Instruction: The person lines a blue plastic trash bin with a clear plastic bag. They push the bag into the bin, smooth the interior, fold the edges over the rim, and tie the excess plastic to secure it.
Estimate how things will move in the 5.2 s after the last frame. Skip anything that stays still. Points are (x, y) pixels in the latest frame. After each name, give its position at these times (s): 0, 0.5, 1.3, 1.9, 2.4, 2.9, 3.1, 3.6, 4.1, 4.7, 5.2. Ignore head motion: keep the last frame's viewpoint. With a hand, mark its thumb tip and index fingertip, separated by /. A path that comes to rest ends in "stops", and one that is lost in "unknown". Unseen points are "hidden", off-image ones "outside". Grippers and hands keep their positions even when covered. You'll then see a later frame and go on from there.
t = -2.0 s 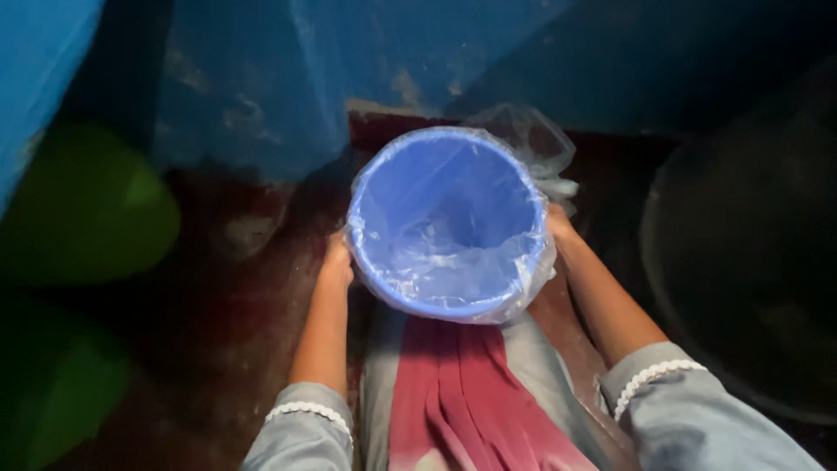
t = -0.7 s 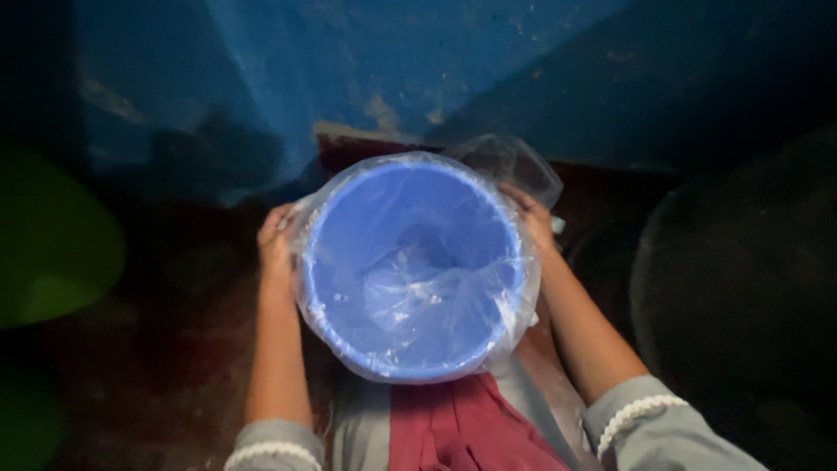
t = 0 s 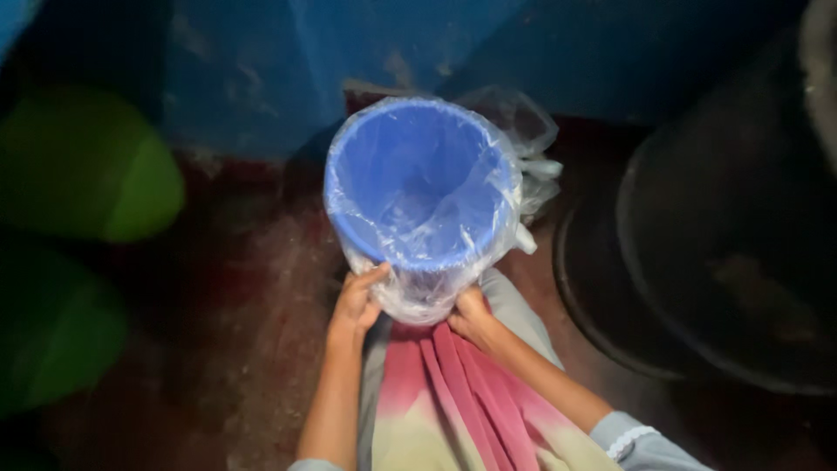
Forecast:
clear plastic bin liner: (422, 209) (434, 198) (426, 199) (425, 226) (428, 211) (427, 224) (420, 218) (417, 198) (413, 196) (413, 203) (417, 208)
left hand: (386, 273)/(389, 258) (456, 261)/(455, 258) (442, 272)/(436, 270) (447, 261)/(442, 253) (455, 253)/(449, 246) (440, 260)/(444, 260) (447, 259)/(456, 267) (451, 251)/(452, 248) (451, 255)/(459, 261) (459, 249)/(456, 250) (457, 259)/(471, 266)
right hand: (449, 276)/(448, 265) (434, 286)/(434, 273) (415, 267)/(432, 274) (463, 245)/(466, 242) (457, 249)/(469, 244) (455, 263)/(458, 255) (451, 251)/(449, 259) (453, 269)/(464, 252) (455, 253)/(451, 257) (464, 262)/(469, 265) (462, 257)/(461, 259)

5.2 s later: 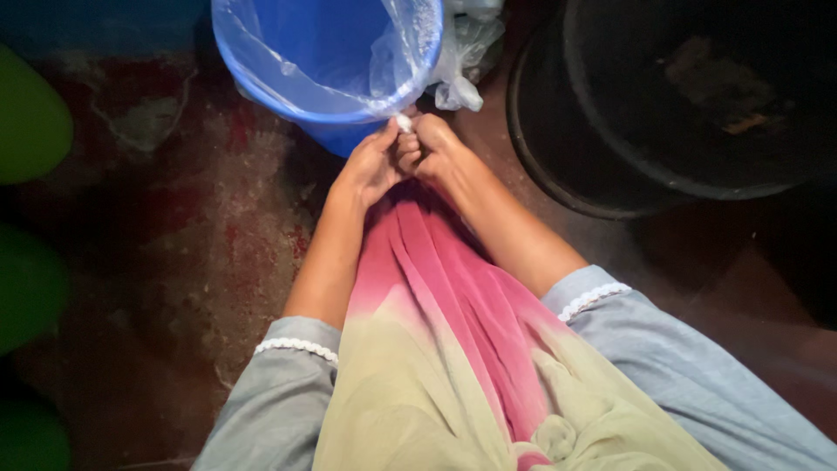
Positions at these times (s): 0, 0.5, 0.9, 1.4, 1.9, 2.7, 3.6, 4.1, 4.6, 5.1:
clear plastic bin liner: (333, 65) (326, 65) (333, 52) (331, 43) (324, 46) (316, 43) (331, 63) (334, 73) (344, 102) (332, 58)
left hand: (391, 118)/(410, 125) (391, 124)/(383, 124) (376, 126)/(378, 145) (389, 143)/(376, 148) (219, 87)/(229, 95) (234, 29)/(225, 7) outside outside (247, 23)/(247, 22) (212, 78)/(210, 81)
right hand: (402, 124)/(401, 125) (395, 108)/(405, 106) (378, 120)/(391, 119) (411, 107)/(416, 103) outside outside outside outside outside outside

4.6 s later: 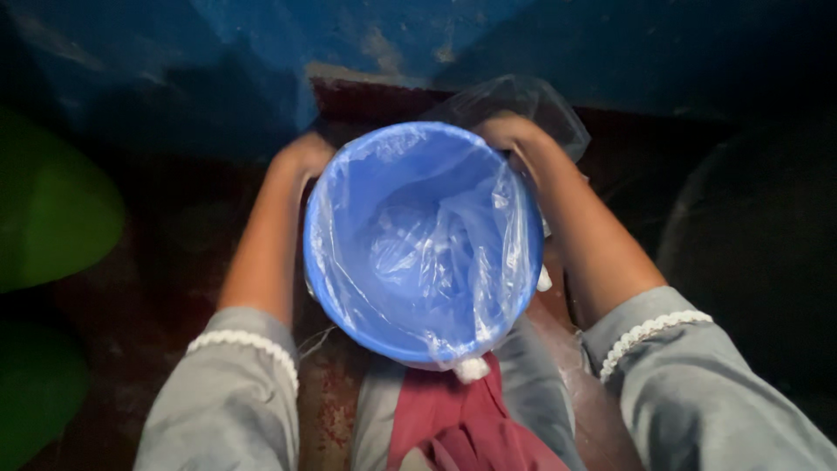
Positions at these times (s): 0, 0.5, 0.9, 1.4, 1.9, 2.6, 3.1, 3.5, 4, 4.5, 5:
clear plastic bin liner: (424, 250) (434, 250) (425, 234) (429, 224) (431, 226) (428, 237) (424, 237) (424, 256) (423, 267) (426, 271) (425, 263)
left hand: (342, 157)/(341, 152) (306, 248)/(302, 243) (311, 231)/(303, 231) (303, 233)/(300, 236) (293, 243)/(285, 245) (327, 263)/(317, 262) (411, 285)/(409, 268) (437, 270)/(446, 240) (428, 261)/(427, 242) (433, 283)/(446, 250) (433, 268)/(429, 255)
right hand: (461, 125)/(464, 135) (536, 192)/(546, 184) (541, 188)/(540, 194) (540, 188)/(550, 189) (554, 201)/(543, 208) (552, 194)/(562, 188) (468, 264)/(468, 250) (467, 225)/(459, 213) (466, 223)/(450, 226) (456, 256)/(455, 244) (433, 245)/(419, 231)

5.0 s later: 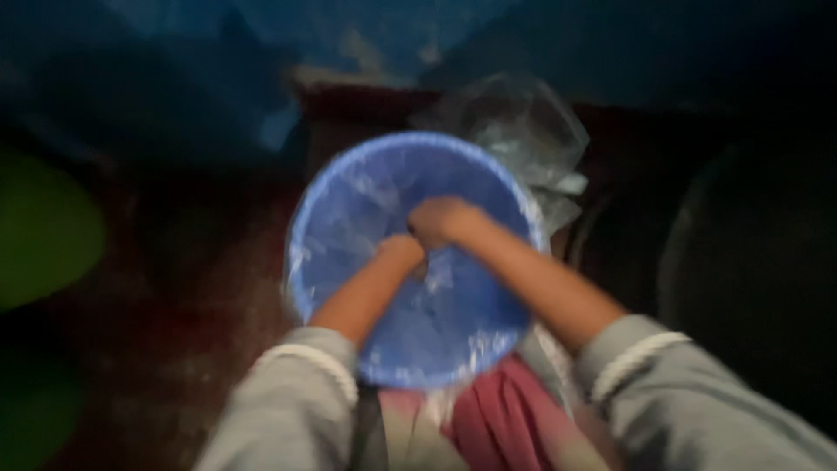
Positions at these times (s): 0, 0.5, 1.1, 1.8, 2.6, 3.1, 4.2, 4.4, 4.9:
clear plastic bin liner: (418, 264) (419, 211) (419, 198) (429, 223) (426, 220) (428, 215) (431, 225) (431, 223) (424, 204)
left hand: (427, 269)/(422, 255) (321, 278)/(332, 271) (325, 247)/(341, 236) (430, 299)/(422, 274) (435, 300)/(441, 289) (441, 311)/(439, 287) (422, 330)/(406, 312) (421, 360)/(415, 338) (411, 300)/(413, 285)
right hand: (426, 247)/(411, 233) (531, 268)/(513, 266) (495, 247)/(484, 243) (437, 307)/(470, 289) (441, 339)/(448, 320) (479, 285)/(472, 281) (410, 322)/(420, 320) (423, 307)/(424, 304) (434, 284)/(421, 287)

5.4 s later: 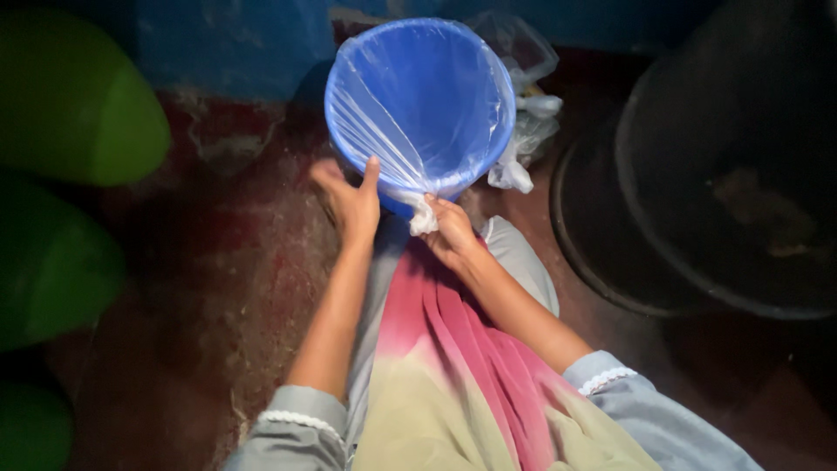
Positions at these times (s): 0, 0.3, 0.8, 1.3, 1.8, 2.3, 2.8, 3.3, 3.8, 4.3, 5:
blue plastic trash bin: (420, 109) (420, 109) (420, 109) (420, 109) (420, 109) (418, 112) (410, 110) (405, 114) (402, 115) (409, 109) (400, 106)
clear plastic bin liner: (418, 123) (418, 124) (413, 121) (413, 124) (415, 125) (416, 123) (408, 123) (404, 128) (401, 128) (409, 123) (399, 117)
left hand: (380, 163)/(353, 155) (369, 158)/(384, 151) (327, 119)/(320, 133) (326, 125)/(313, 130) (338, 139)/(335, 132) (340, 141)/(340, 132) (336, 161)/(331, 160) (318, 160)/(318, 159) (318, 154)/(311, 153) (410, 188)/(372, 208) (384, 179)/(341, 188)
right hand: (428, 194)/(418, 199) (427, 197)/(417, 203) (425, 200)/(416, 205) (423, 202)/(412, 207) (423, 200)/(412, 208) (421, 199)/(411, 207) (428, 195)/(421, 204) (432, 201)/(425, 213) (427, 209)/(421, 205) (426, 207)/(420, 207) (491, 118)/(489, 126)

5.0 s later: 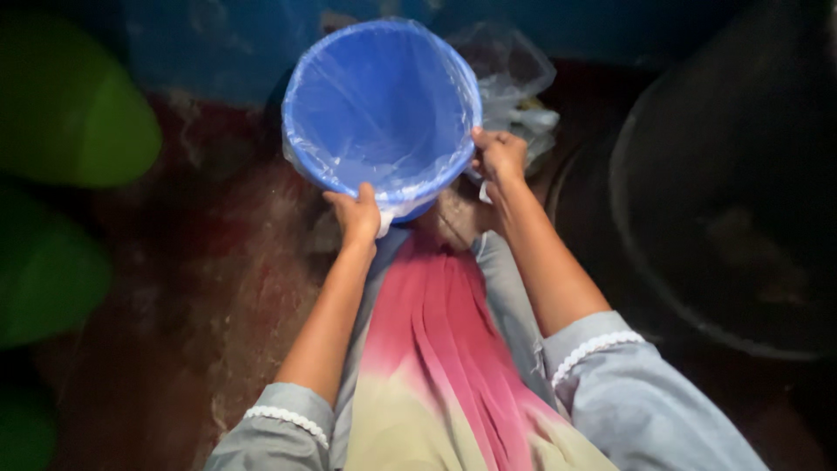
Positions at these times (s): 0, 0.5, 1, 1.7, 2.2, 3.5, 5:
blue plastic trash bin: (382, 115) (373, 113) (375, 111) (374, 110) (367, 108) (385, 133) (385, 133)
clear plastic bin liner: (382, 126) (373, 125) (376, 126) (374, 127) (371, 129) (396, 139) (386, 139)
left hand: (366, 187)/(325, 195) (349, 178)/(316, 187) (349, 179)/(322, 188) (344, 181)/(308, 190) (339, 180)/(310, 188) (413, 212)/(421, 224) (390, 227)/(396, 225)
right hand: (474, 129)/(473, 137) (466, 121)/(475, 123) (477, 105)/(481, 114) (473, 105)/(464, 110) (465, 92)/(463, 85) (419, 213)/(413, 226) (416, 215)/(410, 208)

